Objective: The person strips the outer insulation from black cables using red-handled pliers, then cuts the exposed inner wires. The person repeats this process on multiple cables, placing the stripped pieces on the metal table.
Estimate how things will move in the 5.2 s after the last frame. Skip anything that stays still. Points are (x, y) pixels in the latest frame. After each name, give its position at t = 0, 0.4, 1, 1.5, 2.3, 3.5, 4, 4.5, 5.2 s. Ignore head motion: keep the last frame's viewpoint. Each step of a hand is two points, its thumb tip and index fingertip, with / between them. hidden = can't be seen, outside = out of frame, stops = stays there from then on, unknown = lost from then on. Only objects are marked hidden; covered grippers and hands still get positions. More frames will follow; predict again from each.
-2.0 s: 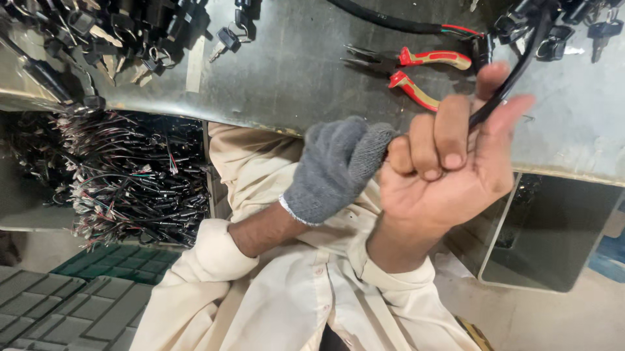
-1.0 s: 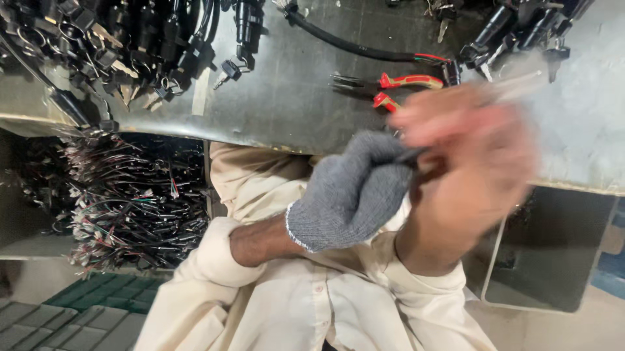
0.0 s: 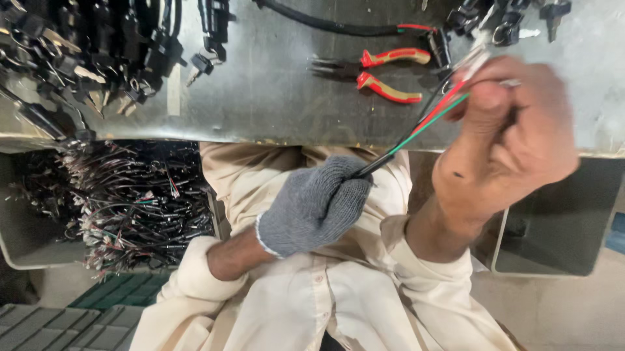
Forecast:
red and yellow pliers: (366, 70) (366, 70) (366, 70) (366, 70) (366, 70) (395, 66) (359, 150) (342, 152) (357, 163)
black cable with ignition switch: (376, 164) (351, 136) (267, 137) (267, 133) (272, 124) (327, 106) (376, 116) (336, 109) (361, 114)
left hand: (362, 187)/(362, 170) (314, 160)/(332, 183) (321, 167)/(297, 120) (341, 164)/(308, 119) (330, 173)/(339, 141) (312, 156)/(314, 138) (307, 164)/(321, 131) (323, 184)/(295, 124) (324, 179)/(312, 134)
right hand: (492, 79)/(483, 82) outside (347, 166)/(346, 130) (334, 163)/(349, 135) (333, 156)/(343, 147) (384, 96)/(395, 62) (335, 143)/(359, 133) (331, 158)/(335, 134) (342, 158)/(362, 150)

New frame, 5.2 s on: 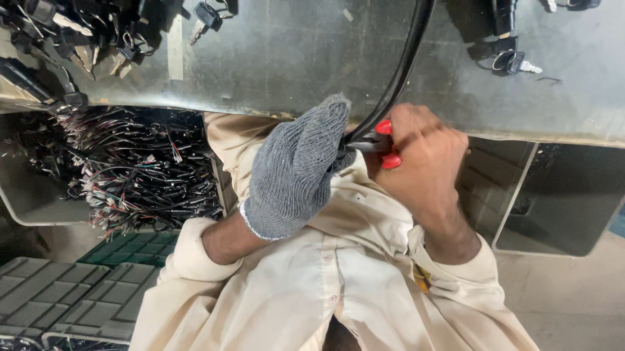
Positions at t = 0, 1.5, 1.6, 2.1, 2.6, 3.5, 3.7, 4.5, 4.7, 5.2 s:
red and yellow pliers: (386, 143) (378, 57) stops
black cable with ignition switch: (503, 18) hidden hidden (329, 114) (483, 169) (288, 98) (268, 119) (295, 95) (289, 96) (307, 102)
left hand: (344, 158)/(337, 107) (201, 18)/outside (229, 61)/(233, 27) (338, 130)/(357, 122) (429, 202)/(441, 174) (335, 132)/(332, 110) (341, 148)/(323, 94) (347, 142)/(337, 104) (353, 164)/(365, 122) (358, 153)/(361, 141)

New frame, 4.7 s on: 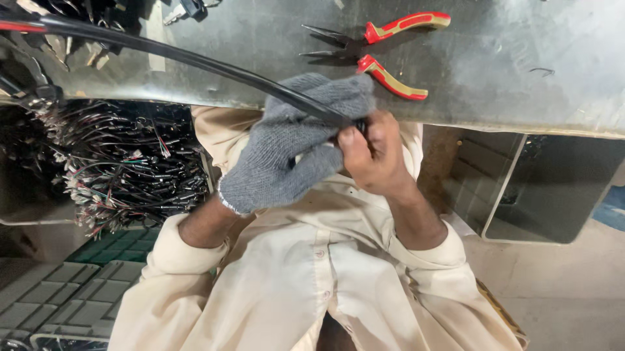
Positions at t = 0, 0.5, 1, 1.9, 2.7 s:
red and yellow pliers: (368, 49) (368, 49) (368, 49) (374, 120) (369, 136)
black cable with ignition switch: (273, 89) (293, 95) (297, 47) (388, 85) (382, 69)
left hand: (342, 159)/(353, 116) (346, 148)/(349, 136) (299, 108)/(300, 77) (349, 173)/(332, 75) (300, 145)/(309, 104)
right hand: (338, 129)/(338, 123) (343, 151)/(333, 112) (326, 107)/(374, 30) (337, 112)/(377, 99) (349, 132)/(371, 121)

